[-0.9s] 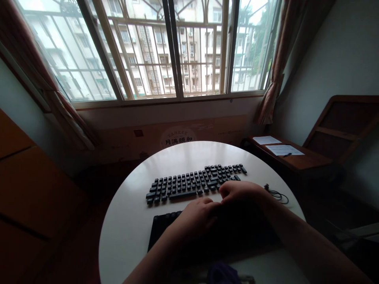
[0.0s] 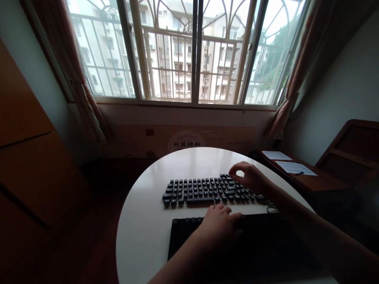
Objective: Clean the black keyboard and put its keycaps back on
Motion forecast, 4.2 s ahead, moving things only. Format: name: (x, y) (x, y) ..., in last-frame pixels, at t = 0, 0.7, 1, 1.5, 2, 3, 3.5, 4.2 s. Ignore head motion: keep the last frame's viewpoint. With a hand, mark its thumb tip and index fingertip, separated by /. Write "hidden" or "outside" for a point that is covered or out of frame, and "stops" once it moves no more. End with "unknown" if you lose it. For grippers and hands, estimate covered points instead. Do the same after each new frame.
black keycap: (222, 176) (222, 176) (221, 175) (218, 174) (215, 173) (252, 212) (249, 213) (247, 213)
left hand: (244, 236)/(245, 217) (245, 242)/(243, 221) (245, 242)/(243, 220) (245, 244)/(242, 223) (242, 243)/(241, 225) (233, 230)/(230, 222) stops
right hand: (231, 176)/(231, 177) (223, 176)/(221, 175) (222, 177)/(220, 175) (219, 174)/(215, 173) (213, 174)/(213, 173) (255, 220)/(244, 208) (254, 221)/(238, 208) (253, 219)/(236, 209)

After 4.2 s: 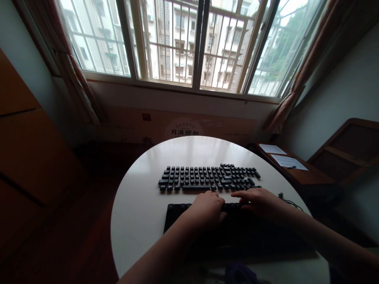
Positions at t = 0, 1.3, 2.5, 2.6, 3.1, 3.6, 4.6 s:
black keycap: (222, 166) (222, 166) (222, 166) (222, 166) (220, 160) (246, 182) (249, 201)
left hand: (227, 217)/(224, 209) (226, 217)/(223, 210) (226, 219)/(222, 212) (227, 220)/(222, 212) (227, 221)/(223, 212) (226, 218)/(223, 211) (221, 209)/(223, 205)
right hand: (246, 207)/(230, 197) (246, 204)/(235, 199) (225, 163)/(221, 163) (225, 165)/(221, 164) (219, 161)/(216, 160) (248, 184)/(242, 181) (253, 204)/(243, 199)

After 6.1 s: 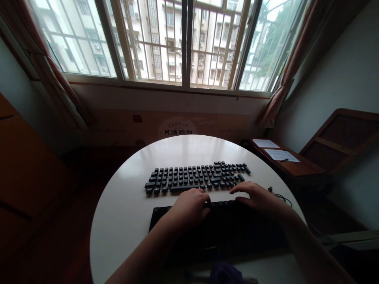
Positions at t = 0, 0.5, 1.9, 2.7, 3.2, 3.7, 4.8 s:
black keycap: (216, 163) (216, 163) (216, 163) (215, 164) (218, 162) (216, 162) (211, 156)
right hand: (237, 199)/(230, 194) (234, 200)/(228, 196) (223, 164)/(216, 161) (218, 165)/(212, 163) (222, 163)/(215, 164) (220, 163)/(214, 161) (210, 157)/(208, 157)

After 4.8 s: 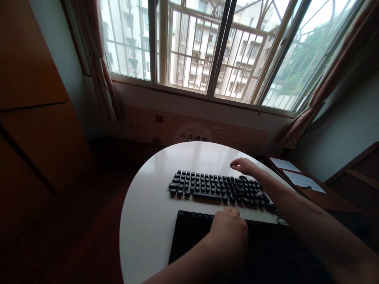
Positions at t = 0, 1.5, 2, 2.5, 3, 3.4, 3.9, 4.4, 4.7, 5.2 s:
black keycap: (234, 166) (268, 222) (266, 219) (259, 215) (252, 214) (257, 215) (277, 213) (274, 221) stops
left hand: (248, 245)/(239, 234) (273, 230)/(270, 219) (273, 229)/(268, 218) (255, 216)/(262, 209) (246, 217)/(255, 208) (252, 223)/(261, 210) (250, 219)/(253, 215) stops
right hand: (232, 168)/(230, 167) (273, 221)/(259, 225) (270, 220)/(260, 216) (261, 220)/(257, 209) (257, 219)/(251, 209) (260, 221)/(253, 213) (279, 218)/(271, 211) (276, 226)/(269, 221) stops

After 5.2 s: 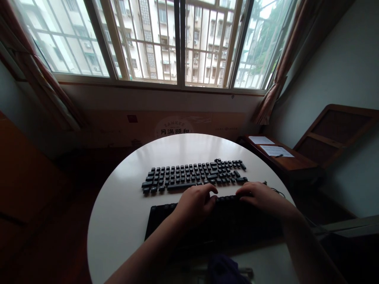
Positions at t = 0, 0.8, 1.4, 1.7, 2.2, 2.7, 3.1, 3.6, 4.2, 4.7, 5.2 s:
black keycap: (217, 160) (217, 160) (217, 160) (217, 160) (217, 160) (217, 160) (217, 160) (217, 160) (216, 160) (211, 159) (221, 193)
left hand: (215, 198)/(218, 195) (215, 199)/(218, 196) (216, 199)/(218, 196) (216, 199)/(219, 196) (214, 198)/(217, 195) (213, 197)/(216, 195) (213, 200)/(215, 198) (213, 203)/(216, 202) (214, 208)/(217, 207) (211, 205)/(215, 205) (213, 193)/(210, 201)
right hand: (240, 199)/(235, 196) (240, 200)/(234, 197) (240, 199)/(234, 197) (241, 199)/(235, 197) (246, 188)/(237, 189) (245, 192)/(237, 196) (234, 173)/(228, 174) (216, 157)/(214, 157) (215, 163)/(215, 160) (212, 161)/(210, 150) (224, 196)/(220, 177)

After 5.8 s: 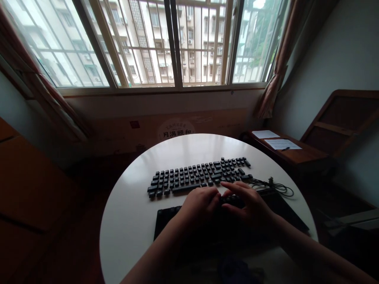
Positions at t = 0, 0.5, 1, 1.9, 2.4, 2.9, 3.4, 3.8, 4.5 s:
black keycap: (224, 200) (224, 196) (223, 195) (225, 197) (255, 171) (250, 192) (250, 193) (257, 187) (254, 192)
right hand: (226, 204)/(222, 184) (225, 199)/(221, 183) (225, 200)/(221, 191) (223, 203)/(224, 197) (257, 175)/(257, 168) (250, 195)/(247, 191) (249, 197)/(247, 194) (263, 189)/(254, 183) (262, 195)/(250, 193)

